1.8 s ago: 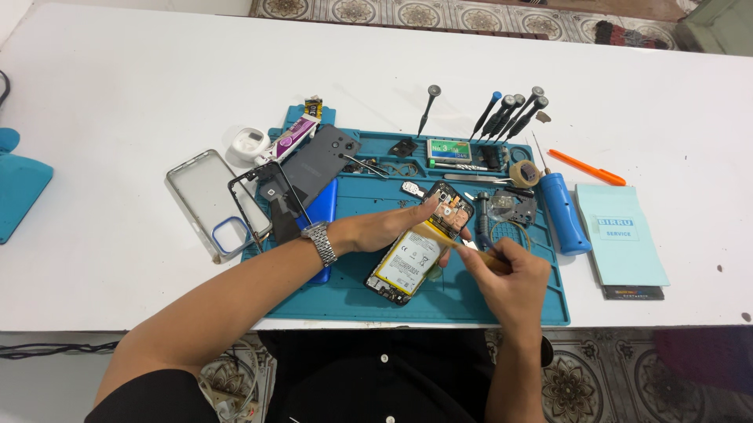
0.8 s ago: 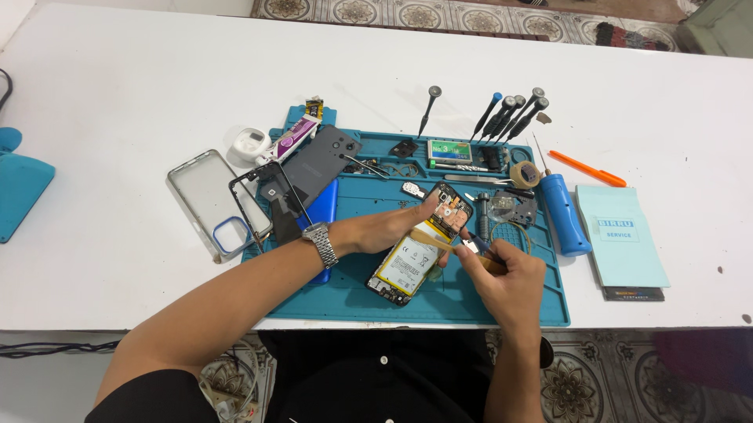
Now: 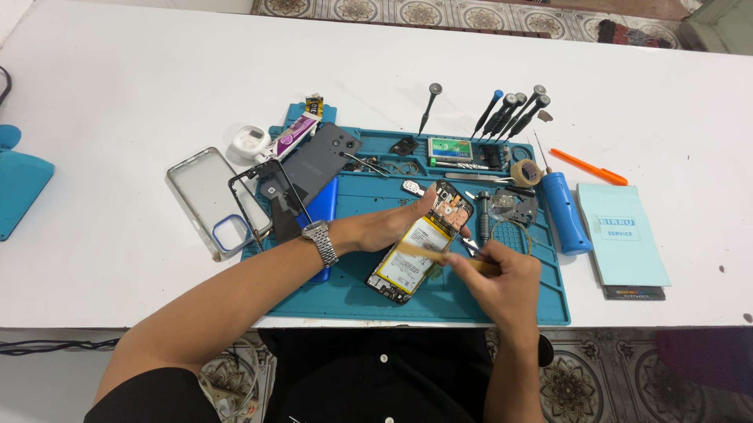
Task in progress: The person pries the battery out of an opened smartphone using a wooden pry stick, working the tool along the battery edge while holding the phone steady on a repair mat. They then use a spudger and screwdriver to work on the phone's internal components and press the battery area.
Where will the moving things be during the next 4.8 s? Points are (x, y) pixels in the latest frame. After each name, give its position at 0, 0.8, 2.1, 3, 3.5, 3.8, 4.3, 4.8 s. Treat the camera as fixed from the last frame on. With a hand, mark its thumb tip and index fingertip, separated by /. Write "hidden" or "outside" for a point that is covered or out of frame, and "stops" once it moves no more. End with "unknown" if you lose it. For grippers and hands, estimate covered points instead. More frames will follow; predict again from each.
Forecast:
wooden brush-like stick: (447, 258) (495, 203) (461, 243) stops
blue-tipped spudger: (473, 248) (535, 227) (450, 255) stops
left hand: (431, 194)/(460, 234) (416, 246)/(459, 228) (428, 226)/(440, 242) (445, 212)/(453, 194) (446, 211)/(452, 193) (445, 210)/(452, 192) (444, 209)/(459, 195) (443, 208)/(457, 196)
right hand: (451, 256)/(479, 273) (531, 227)/(524, 221) (449, 260)/(449, 247) (455, 256)/(457, 249) stops

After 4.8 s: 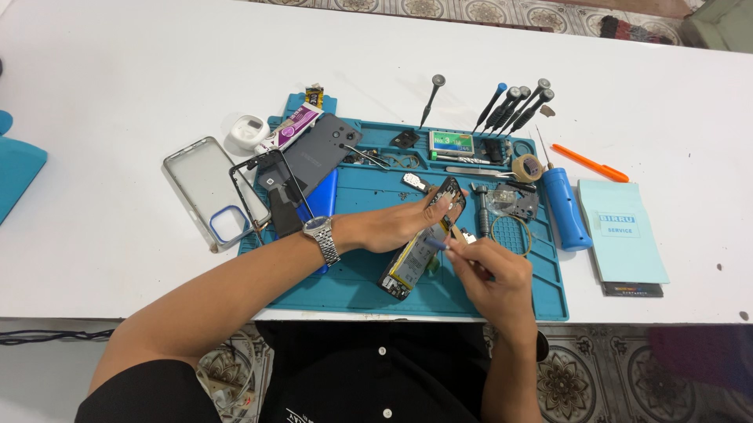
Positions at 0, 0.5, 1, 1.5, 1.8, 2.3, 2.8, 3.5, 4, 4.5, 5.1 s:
blue-tipped spudger: (451, 248) (454, 244) (454, 240) (444, 255) (444, 257) (439, 265) (436, 269) (447, 255) stops
left hand: (443, 203)/(457, 190) (443, 201)/(457, 192) (443, 203)/(456, 192) (443, 201)/(457, 192) (443, 203)/(454, 193) (442, 205)/(453, 193) (444, 203)/(455, 198) (445, 204)/(462, 208) (445, 204)/(455, 230) (443, 205)/(460, 200) (446, 205)/(457, 226)
right hand: (450, 248)/(454, 247) (452, 248)/(455, 241) (452, 247)/(455, 240) (441, 263)/(444, 253) (439, 265)/(443, 253) (436, 270)/(439, 258) (435, 275)/(436, 262) (443, 262)/(447, 252) stops

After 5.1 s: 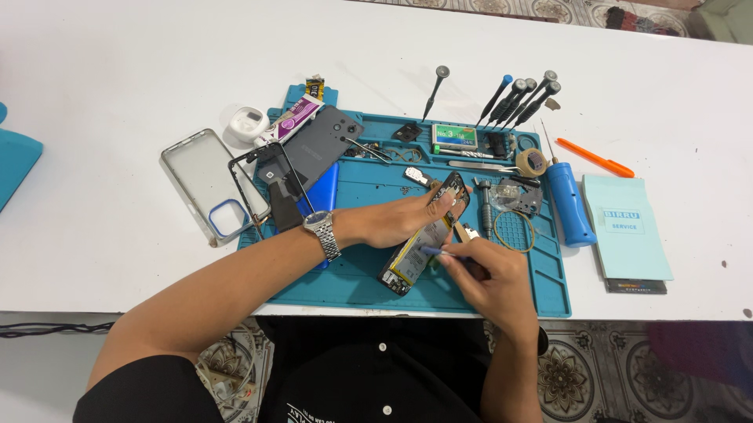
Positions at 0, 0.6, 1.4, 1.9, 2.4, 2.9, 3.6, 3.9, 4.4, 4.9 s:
blue-tipped spudger: (447, 253) (449, 249) (464, 234) (465, 235) (466, 236) (469, 237) (469, 236) (468, 235) (468, 238) (461, 243)
left hand: (448, 200)/(459, 221) (446, 199)/(460, 188) (445, 192)/(463, 216) (446, 194)/(463, 192) (449, 193)/(451, 230) (450, 194)/(462, 220) (448, 194)/(464, 212) (450, 196)/(458, 223) (448, 196)/(464, 211) (447, 197)/(459, 187)
right hand: (445, 254)/(449, 246) (447, 253)/(451, 246) (460, 236)/(465, 232) (460, 236)/(465, 233) (461, 237)/(468, 240) (464, 238)/(475, 244) (465, 239)/(473, 244) (464, 237)/(472, 243) (461, 238)/(470, 244) (454, 242)/(461, 246)

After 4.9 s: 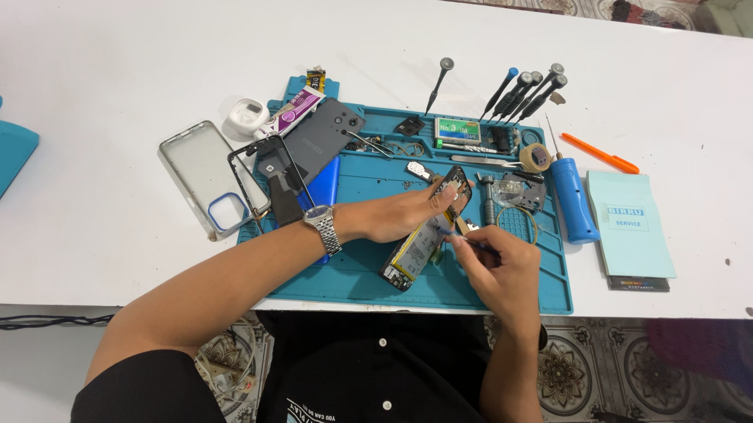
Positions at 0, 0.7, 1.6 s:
left hand: (449, 192)/(461, 182) (451, 190)/(456, 220) (448, 194)/(461, 183)

